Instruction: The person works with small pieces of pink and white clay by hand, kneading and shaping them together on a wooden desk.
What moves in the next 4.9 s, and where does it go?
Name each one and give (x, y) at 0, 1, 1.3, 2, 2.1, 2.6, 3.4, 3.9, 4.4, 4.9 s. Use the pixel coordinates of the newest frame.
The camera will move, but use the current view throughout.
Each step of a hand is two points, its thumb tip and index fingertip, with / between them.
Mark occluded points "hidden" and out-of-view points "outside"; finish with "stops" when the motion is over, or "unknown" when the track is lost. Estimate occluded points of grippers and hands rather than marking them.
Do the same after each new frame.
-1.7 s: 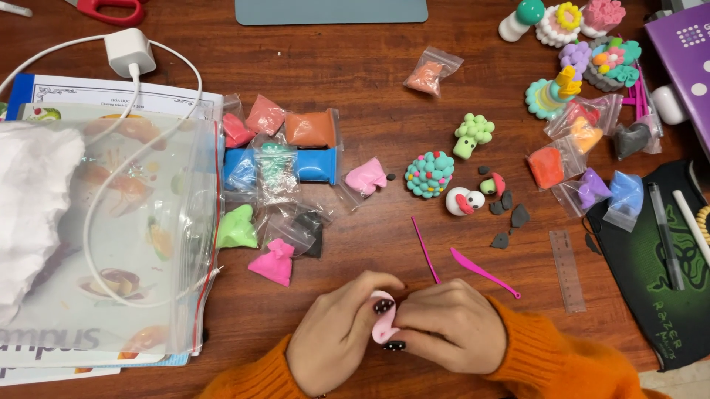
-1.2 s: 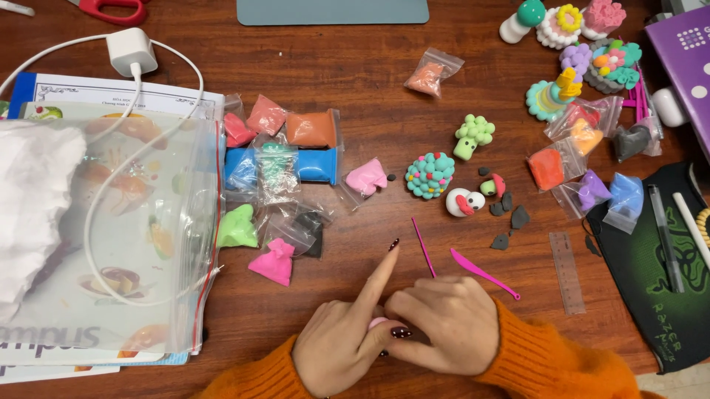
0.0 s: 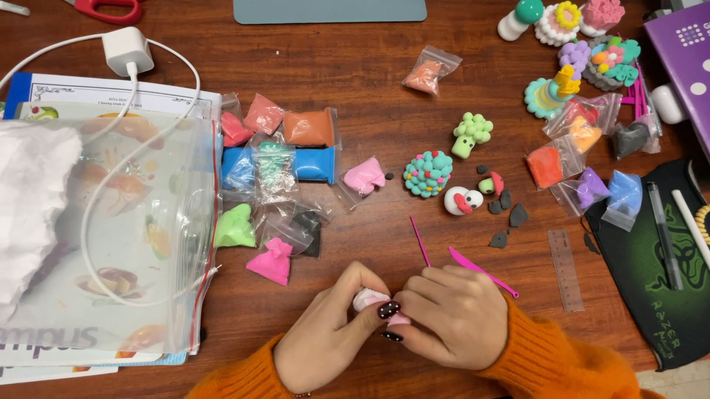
lump of pink and white clay: (378, 304) (395, 298) (387, 294) (392, 316) (392, 320) (402, 332) (396, 310) (395, 317) (400, 330) (412, 295)
left hand: (392, 303)/(381, 304) (381, 296)/(369, 293) (367, 289)/(375, 261) (387, 312)/(375, 240) (388, 312)/(376, 239) (408, 360)/(380, 340) (386, 316)/(389, 325) (384, 310)/(385, 282) (411, 349)/(401, 329) (386, 303)/(383, 322)
right hand: (390, 323)/(411, 314) (396, 319)/(401, 311) (384, 305)/(417, 311) (379, 321)/(412, 305) (382, 321)/(407, 311) (398, 332)/(419, 339) (387, 340)/(384, 282) (386, 342)/(430, 328) (421, 316)/(432, 340) (438, 302)/(447, 296)

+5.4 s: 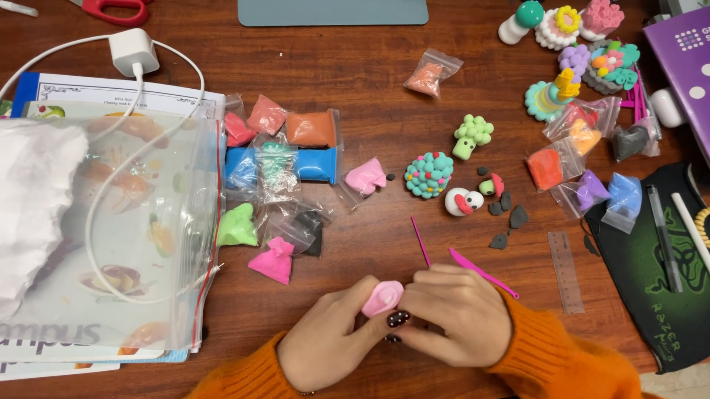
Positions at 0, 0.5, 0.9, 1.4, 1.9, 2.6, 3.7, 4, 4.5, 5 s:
lump of pink and white clay: (383, 298) (400, 325) (411, 317) (389, 309) (392, 317) (409, 307) (390, 311) (394, 318) stops
left hand: (399, 313)/(371, 317) (413, 357)/(388, 338) (400, 332)/(404, 338) (373, 282)/(364, 313) (391, 304)/(371, 318) (388, 320)/(381, 330) (391, 309)/(392, 246) (404, 330)/(405, 272) (385, 306)/(388, 313) (400, 348)/(400, 264)
right hand: (391, 326)/(404, 316) (391, 331)/(422, 324) (416, 300)/(405, 308) (377, 335)/(420, 305) (374, 329)/(412, 311) (422, 289)/(438, 308) (379, 330)/(411, 311) (392, 328)/(413, 319) (395, 352)/(421, 324) (386, 334)/(411, 305)

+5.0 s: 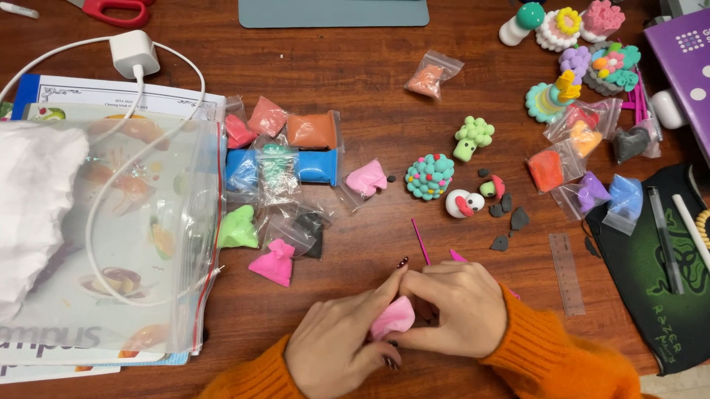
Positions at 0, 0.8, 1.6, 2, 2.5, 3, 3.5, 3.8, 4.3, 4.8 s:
lump of pink and white clay: (394, 318) (401, 305) (405, 305) (402, 307) (398, 303) (385, 277) (396, 296) (401, 324) (404, 301) (391, 308)
left hand: (401, 349)/(400, 265) (383, 311)/(379, 328) (384, 308)/(377, 323) (404, 319)/(394, 296) (396, 303)/(381, 312) (381, 287)/(377, 297) (388, 301)/(366, 300) (410, 328)/(401, 333) (384, 303)/(375, 326) (368, 283)/(373, 300)
right hand: (386, 335)/(412, 306) (410, 294)/(395, 315) (377, 339)/(408, 298) (394, 323)/(413, 331) (391, 316)/(423, 305) (398, 297)/(402, 248) (394, 309)/(388, 286) (394, 330)/(405, 324) (422, 298)/(409, 310) (399, 303)/(393, 312)

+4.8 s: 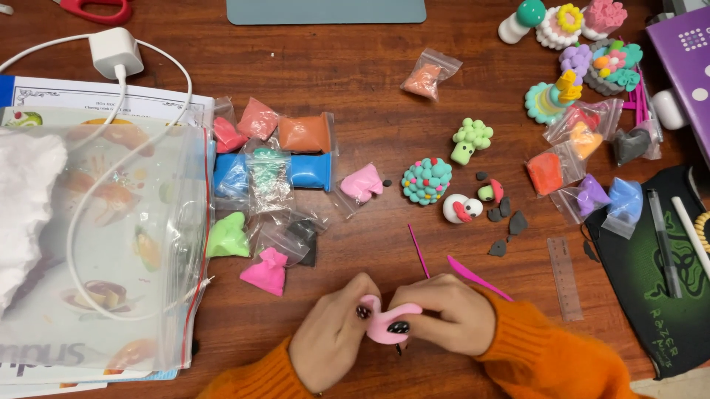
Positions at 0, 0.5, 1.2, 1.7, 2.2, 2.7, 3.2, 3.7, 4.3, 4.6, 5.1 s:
lump of pink and white clay: (387, 321) (385, 320) (387, 311) (389, 313) (394, 297) (400, 308) (388, 326) (380, 320) (387, 327) (377, 301) (377, 295)
left hand: (363, 296)/(368, 312) (373, 326)/(374, 247) (384, 316)/(389, 313) (412, 343)/(378, 314) (399, 318)/(373, 336) (386, 320)/(406, 348) (385, 305)/(376, 334) (397, 353)/(380, 322) (380, 314)/(381, 323) (373, 301)/(354, 312) (375, 299)/(369, 309)
right hand: (395, 318)/(389, 326) (373, 326)/(401, 310) (393, 303)/(423, 307) (387, 314)/(396, 314) (387, 290)/(390, 303) (393, 317)/(423, 316) (383, 342)/(387, 328) (380, 333)/(400, 307) (386, 303)/(403, 325) (370, 330)/(409, 306) (374, 314)/(411, 306)

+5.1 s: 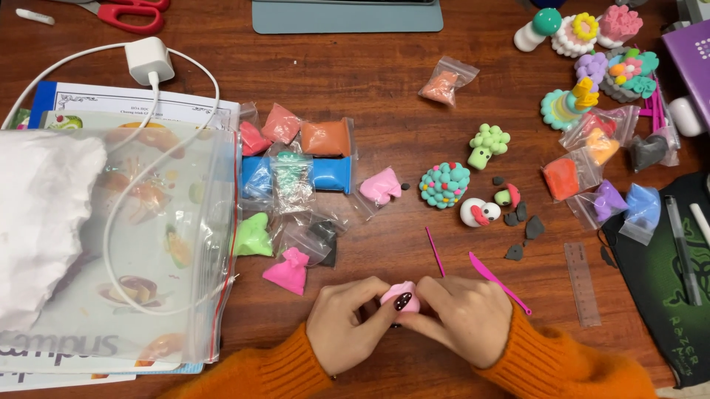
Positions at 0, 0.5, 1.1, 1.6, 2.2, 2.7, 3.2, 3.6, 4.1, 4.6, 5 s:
lump of pink and white clay: (399, 297) (401, 289) (406, 325) (408, 320) (412, 332) (406, 315) (410, 325) (393, 295) (399, 306) (402, 322) (401, 307)
left hand: (398, 300)/(393, 310) (401, 304)/(401, 304) (424, 340)/(390, 312) (408, 329)/(386, 326) (409, 327)/(401, 341) (381, 296)/(393, 286) (413, 339)/(392, 334) (396, 310)/(404, 304) (400, 317)/(402, 309) (412, 344)/(398, 320) (412, 326)/(382, 304)
right hand: (396, 316)/(433, 308) (391, 318)/(409, 274) (402, 336)/(417, 321) (404, 321)/(418, 307) (408, 348)/(410, 369) (423, 330)/(422, 351) (411, 312)/(414, 318) (413, 301)/(399, 279) (406, 321)/(399, 288) (400, 327)/(422, 321) (409, 321)/(429, 323)

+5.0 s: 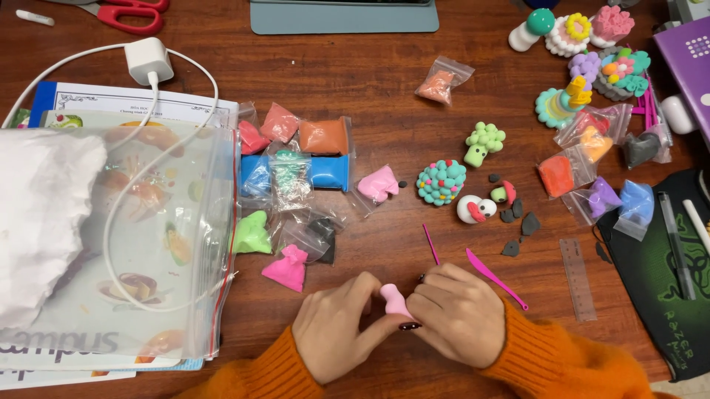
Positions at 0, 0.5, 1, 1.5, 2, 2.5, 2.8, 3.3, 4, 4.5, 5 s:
lump of pink and white clay: (395, 301) (403, 350) (406, 352) (395, 311) (401, 345) (402, 336) (407, 340) (388, 297) (393, 326) (387, 308) (403, 325)
left hand: (407, 320)/(377, 299) (404, 330)/(399, 341) (411, 334)/(386, 349) (397, 307)/(380, 314) (428, 374)/(403, 333) (411, 340)/(413, 341) (402, 320)/(410, 347) (384, 287)/(380, 313) (403, 328)/(378, 334) (398, 313)/(368, 325) (409, 332)/(392, 339)
right hand: (403, 315)/(423, 317) (386, 370)/(423, 325) (386, 357)/(415, 343) (383, 319)/(425, 325) (402, 336)/(430, 332) (394, 350)/(429, 340) (412, 347)/(436, 349) (387, 333)/(421, 314) (395, 354)/(428, 332) (393, 335)/(423, 325) (394, 349)/(430, 335)

